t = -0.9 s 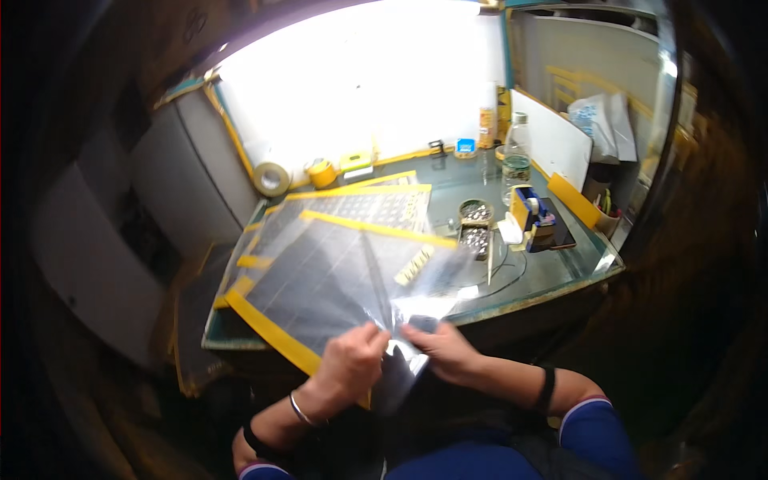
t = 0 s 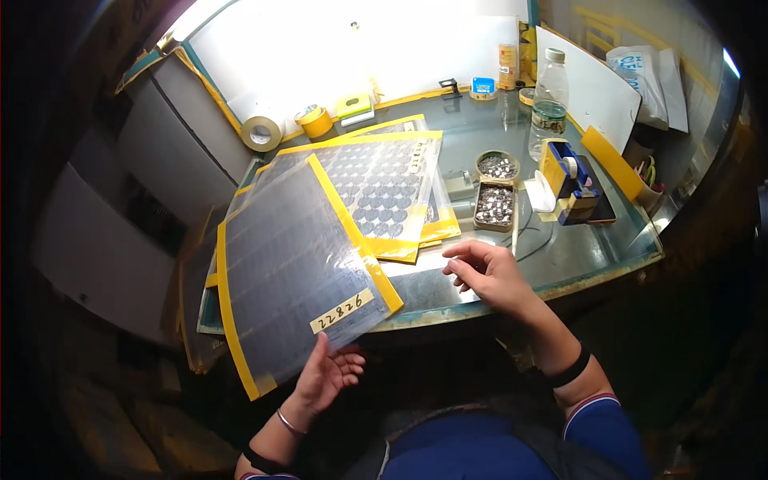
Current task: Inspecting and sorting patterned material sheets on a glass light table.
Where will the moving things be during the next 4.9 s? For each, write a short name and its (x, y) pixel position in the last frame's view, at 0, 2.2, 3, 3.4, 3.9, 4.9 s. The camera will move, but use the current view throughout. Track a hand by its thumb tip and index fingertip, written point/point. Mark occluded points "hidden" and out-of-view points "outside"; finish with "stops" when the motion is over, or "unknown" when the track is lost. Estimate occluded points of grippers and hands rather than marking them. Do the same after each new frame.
yellow-edged sleeve 22826 with dark sheet: (300, 274) (201, 301) stops
yellow-edged clear sleeve 22824: (374, 190) (374, 190) (352, 224) (341, 255) (336, 263) (329, 281)
film sheet with small dark circles: (374, 192) (374, 192) (352, 224) (338, 258) (331, 266) (322, 281)
left hand: (324, 338)/(357, 348) (293, 269)/(287, 251) (324, 318)/(318, 312) (377, 345)/(375, 339) (381, 359)/(375, 360) (385, 367)/(379, 368)
right hand: (452, 265)/(446, 258) (472, 264)/(468, 257) (459, 264)/(453, 256) (474, 254)/(471, 244) (509, 243)/(498, 222) (491, 261)/(477, 240)

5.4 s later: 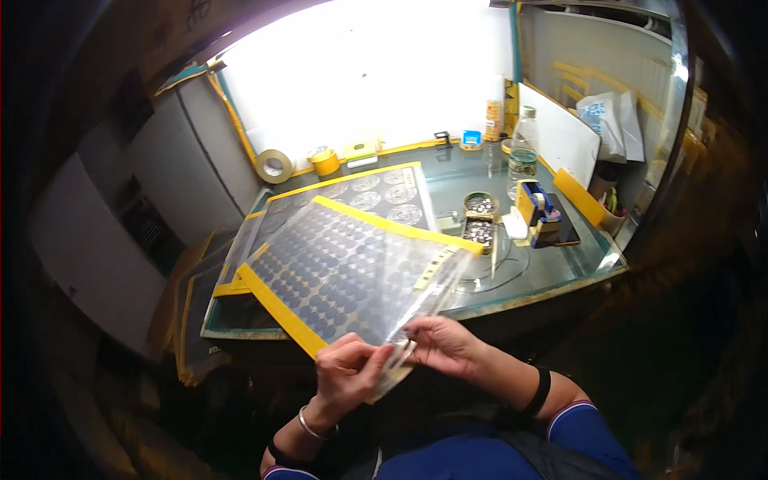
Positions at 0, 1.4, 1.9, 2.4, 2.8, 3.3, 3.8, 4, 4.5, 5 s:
yellow-edged clear sleeve 22824: (350, 282) (361, 285) (409, 259) (422, 257) (403, 277) (296, 283) (305, 280) (290, 259) (292, 246) (303, 245)
film sheet with small dark circles: (342, 282) (363, 285) (411, 258) (428, 254) (417, 271) (460, 273) (459, 277) (488, 271) (518, 248) (484, 260)
left hand: (387, 349)/(381, 356) (221, 304)/(230, 299) (241, 272)/(249, 270) (227, 273)/(236, 272) (272, 274)/(281, 290) (191, 284)/(190, 300) (299, 334)/(301, 314) (251, 294)/(257, 277) (319, 288)/(320, 264) (326, 299)/(353, 313)
right hand: (406, 325)/(393, 321) (459, 330)/(451, 317) (530, 316)/(530, 285) (551, 302)/(551, 285) (557, 300)/(559, 285) (581, 283)/(572, 268) (581, 287)/(575, 266) (645, 296)/(639, 275) (658, 301)/(648, 291) (656, 294)/(644, 286)

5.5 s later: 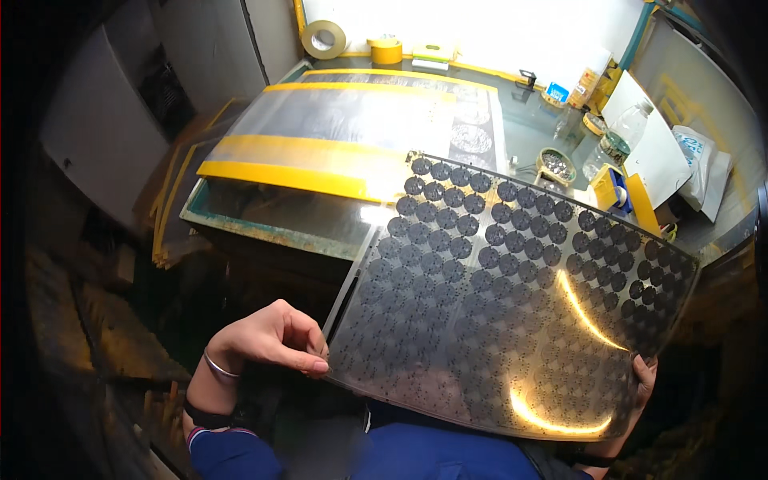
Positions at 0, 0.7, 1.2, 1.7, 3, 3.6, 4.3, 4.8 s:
film sheet with small dark circles: (504, 294) (468, 298) (316, 176) (359, 214) (342, 219) (293, 191) (494, 178) (637, 197)
left hand: (321, 367)/(319, 363) (322, 284)/(344, 271) (206, 232)/(209, 229) (299, 262)/(308, 254) (286, 281)/(280, 254) (212, 287)/(207, 263) (266, 179)/(274, 146) (442, 239)/(429, 189)
right hand: (641, 358)/(644, 331) (623, 349)/(622, 317) (537, 224)/(495, 212) (427, 298)/(402, 298) (453, 313)/(445, 314) (463, 306)/(438, 297) (628, 284)/(629, 260) (660, 316)/(653, 305)

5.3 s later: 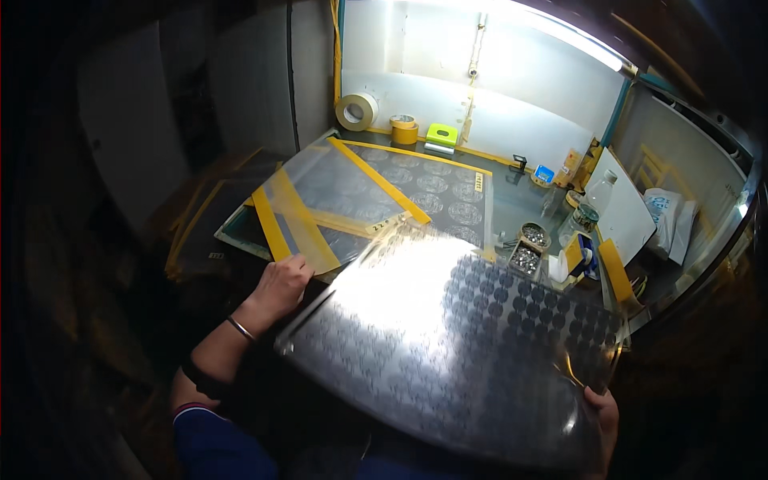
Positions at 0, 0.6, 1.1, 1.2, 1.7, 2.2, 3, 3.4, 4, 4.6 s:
yellow-edged clear sleeve 22824: (330, 204) (333, 209) (329, 216) (327, 218) (324, 217) (317, 228) (381, 246) (362, 231) (315, 213) (201, 165)
film sheet with small dark circles: (462, 342) (451, 363) (449, 365) (452, 352) (454, 334) (460, 340) (379, 248) (358, 229) (315, 209) (200, 163)
left hand: (308, 279)/(309, 271) (324, 266)/(312, 270) (317, 270)/(309, 277) (308, 282)/(301, 284) (289, 289)/(287, 286) (330, 296)/(331, 291) (386, 330)/(389, 319) (336, 365)/(333, 356) (271, 286)/(283, 284) (166, 221)/(164, 217)
right hand: (587, 389)/(582, 372) (587, 407)/(583, 388) (587, 407)/(581, 388) (582, 398)/(577, 382) (574, 390)/(573, 375) (566, 388)/(565, 374) (401, 294)/(385, 301) (454, 314)/(438, 306) (488, 296)/(484, 288) (494, 291)/(491, 285)

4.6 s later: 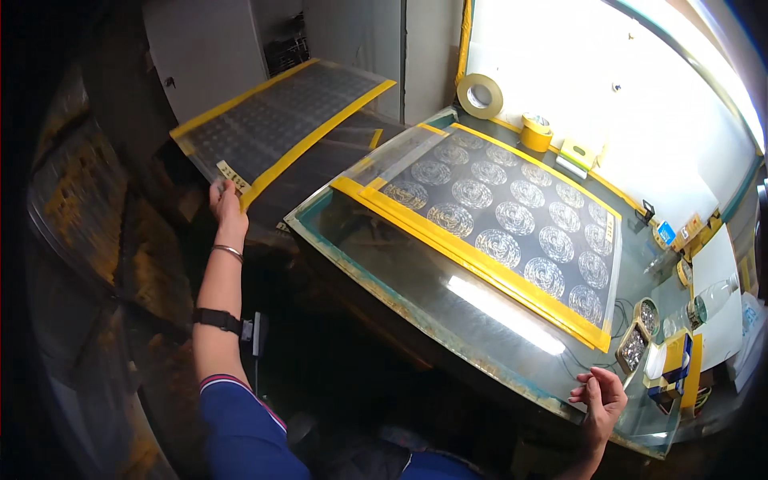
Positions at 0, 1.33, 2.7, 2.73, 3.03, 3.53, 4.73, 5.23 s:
yellow-edged clear sleeve 22824: (282, 124) (292, 180) stops
film sheet with small dark circles: (282, 120) hidden hidden hidden hidden (285, 179) stops
yellow-edged clear sleeve 22821: (492, 216) (532, 227) (482, 294) (483, 295) (482, 297) (476, 310) (490, 276) (445, 217)
black film sheet with large medallions: (498, 216) (533, 228) (480, 292) (481, 293) (479, 297) (472, 304) (567, 323) (609, 374)
left hand: (230, 180)/(229, 175) (579, 321)/(580, 309) (452, 408)/(443, 406) (455, 410)/(445, 408) (471, 420)/(455, 417) (510, 425)/(502, 422) (306, 198)/(324, 197) (330, 168)/(340, 168)
right hand: (593, 378)/(592, 369) (586, 375)/(585, 362) (618, 390)/(623, 378) (618, 392)/(623, 379) (604, 405)/(598, 374) (504, 397)/(499, 384) (626, 449)/(638, 431) outside

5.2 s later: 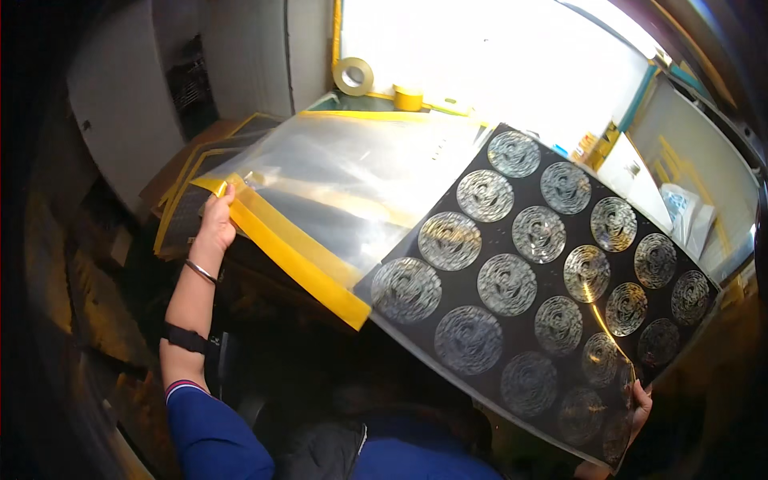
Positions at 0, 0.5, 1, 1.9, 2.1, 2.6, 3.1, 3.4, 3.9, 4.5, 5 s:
yellow-edged clear sleeve 22821: (342, 198) (346, 202) (350, 211) (345, 206) (345, 206) (345, 206) (345, 206) (345, 206) (345, 206) (345, 206) (353, 214)
black film sheet with large medallions: (540, 288) (556, 293) (570, 301) (534, 335) (534, 334) (520, 336) (529, 328) (529, 324) (528, 322) (553, 308) (532, 354)
left hand: (232, 183)/(241, 182) (246, 182)/(253, 179) (250, 185)/(247, 181) (416, 332)/(384, 351) (420, 327)/(381, 350) (428, 313)/(389, 341) (431, 285)/(433, 301) (437, 284)/(437, 302) (438, 287)/(438, 300) (386, 288)/(391, 262) (384, 309)/(384, 292)
right hand: (639, 377)/(638, 365) (636, 394)/(630, 390) (633, 408)/(630, 397) (634, 401)/(636, 379) (633, 401)/(635, 375) (636, 400)/(637, 381) (634, 394)/(634, 379) (636, 390)/(635, 375) (637, 388)/(634, 375) (643, 396)/(641, 380) (633, 423)/(638, 400)

